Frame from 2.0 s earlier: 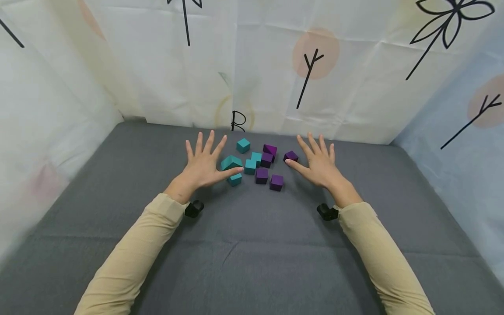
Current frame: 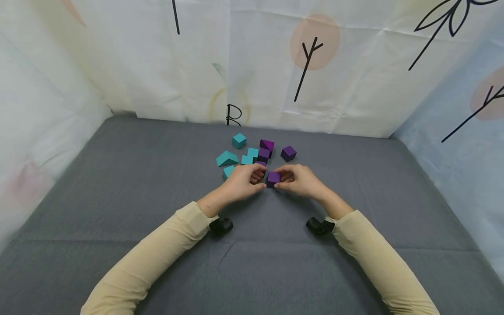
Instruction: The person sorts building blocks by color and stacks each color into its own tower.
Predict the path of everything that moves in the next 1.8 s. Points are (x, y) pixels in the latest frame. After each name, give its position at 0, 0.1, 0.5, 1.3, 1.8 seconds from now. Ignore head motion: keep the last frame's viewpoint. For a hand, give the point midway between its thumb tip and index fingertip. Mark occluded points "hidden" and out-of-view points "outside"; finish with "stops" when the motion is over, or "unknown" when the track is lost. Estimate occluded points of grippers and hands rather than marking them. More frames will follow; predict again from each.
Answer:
purple cube: (273, 179) (273, 179) (271, 180) (262, 186) (245, 193)
left hand: (266, 178) (266, 178) (267, 180) (258, 187) (242, 195)
right hand: (274, 180) (273, 180) (271, 182) (262, 188) (247, 197)

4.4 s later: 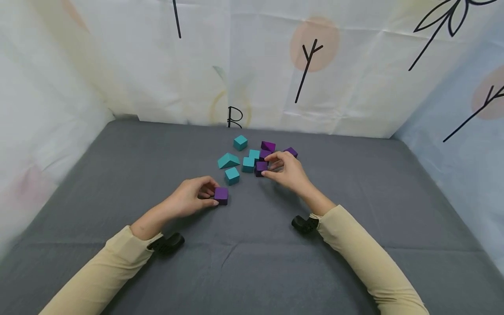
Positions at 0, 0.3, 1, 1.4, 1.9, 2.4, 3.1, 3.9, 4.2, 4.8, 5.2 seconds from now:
purple cube: (261, 168) (262, 169) (261, 169) (262, 172) (256, 183) (245, 191) (237, 194) stops
right hand: (263, 168) (262, 168) (262, 169) (262, 172) (256, 183) (246, 191) (238, 196) (236, 192) (249, 178) (265, 161) (266, 158)

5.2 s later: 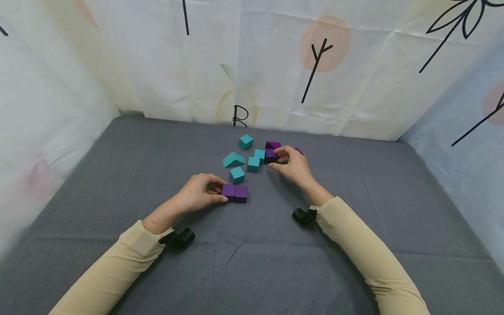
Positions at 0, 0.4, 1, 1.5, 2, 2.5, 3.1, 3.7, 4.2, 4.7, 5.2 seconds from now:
purple cube: (271, 156) (270, 156) (270, 159) (271, 160) (265, 163) (255, 167) (245, 175) (232, 183) (228, 185) stops
right hand: (272, 158) (269, 156) (271, 159) (272, 160) (265, 163) (256, 168) (244, 175) (232, 184) (229, 186) (232, 186) (245, 184)

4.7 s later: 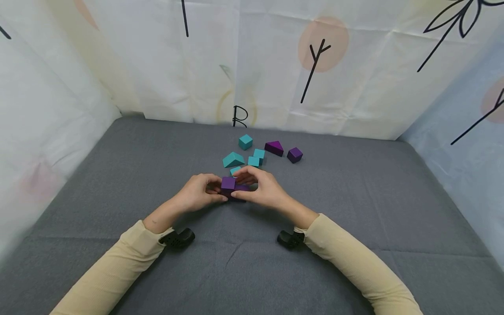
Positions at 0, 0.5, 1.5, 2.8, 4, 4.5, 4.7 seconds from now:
right hand: (231, 186) (245, 184) (270, 167) (281, 152) (289, 152) (291, 157) (293, 158)

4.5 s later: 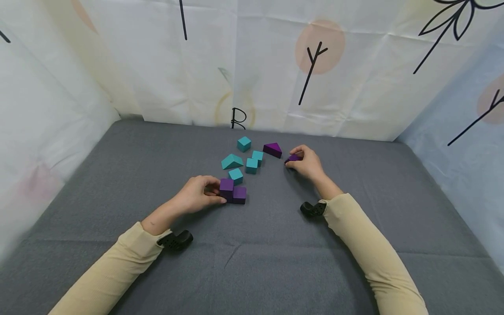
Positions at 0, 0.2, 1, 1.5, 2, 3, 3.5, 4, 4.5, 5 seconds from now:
purple cube: (293, 159) (294, 160) (292, 160) (287, 160) (281, 162) (268, 167) (262, 171) (256, 176) (249, 182) (244, 185)
right hand: (289, 159) (291, 160) (288, 159) (283, 159) (276, 161) (262, 167) (256, 171) (250, 176) (243, 183) (238, 187)

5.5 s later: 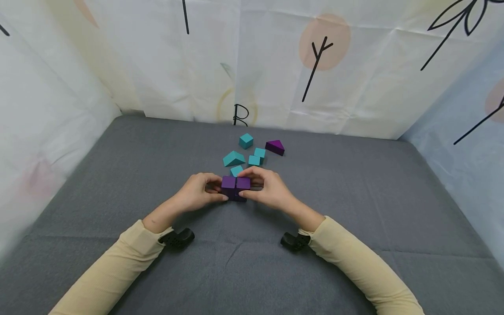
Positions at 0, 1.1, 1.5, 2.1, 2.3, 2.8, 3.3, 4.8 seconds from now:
right hand: (237, 186) (254, 170) (267, 159) (277, 145) (274, 143) (272, 144) (274, 144) (266, 139)

